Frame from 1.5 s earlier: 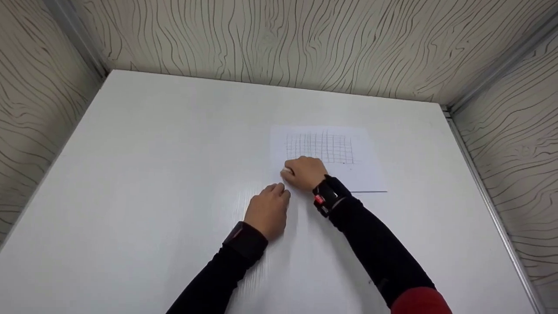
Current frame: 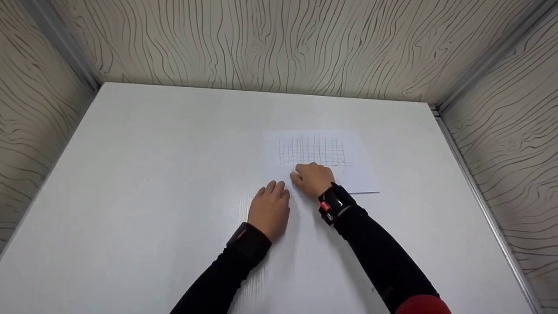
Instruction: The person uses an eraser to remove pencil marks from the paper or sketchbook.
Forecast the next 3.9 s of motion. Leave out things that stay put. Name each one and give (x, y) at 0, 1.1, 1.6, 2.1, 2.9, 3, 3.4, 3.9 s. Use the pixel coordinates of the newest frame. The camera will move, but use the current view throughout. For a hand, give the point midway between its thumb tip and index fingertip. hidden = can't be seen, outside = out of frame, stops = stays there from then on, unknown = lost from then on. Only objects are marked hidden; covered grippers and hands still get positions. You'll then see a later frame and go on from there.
small white eraser: (295, 173) (300, 160) (292, 163) (284, 166) (285, 163) (284, 169) (293, 167) (292, 168)
right hand: (304, 185) (307, 173) unknown

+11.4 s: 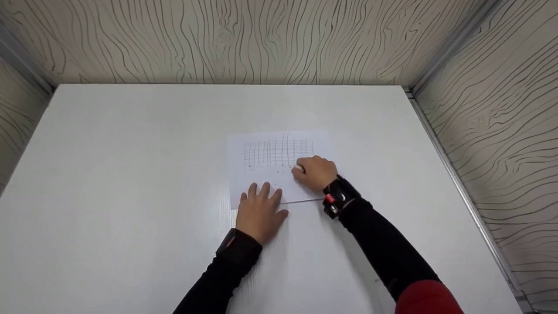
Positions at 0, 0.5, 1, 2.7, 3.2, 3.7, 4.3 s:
small white eraser: (298, 167) (304, 167) (309, 167) (307, 165) (310, 163) (309, 164) (314, 163)

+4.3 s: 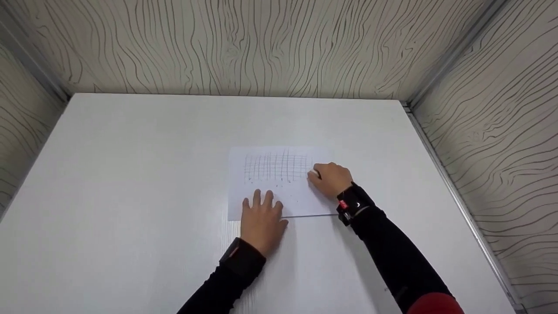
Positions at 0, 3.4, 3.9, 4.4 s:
small white eraser: (314, 172) hidden (308, 168) (297, 174)
left hand: (293, 220) (309, 225) stops

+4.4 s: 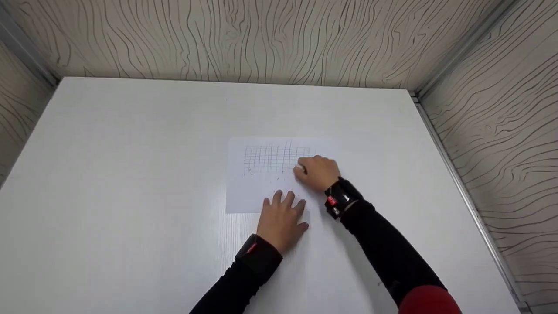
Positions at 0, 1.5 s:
small white eraser: (299, 167) (310, 156)
right hand: (309, 179) (317, 169)

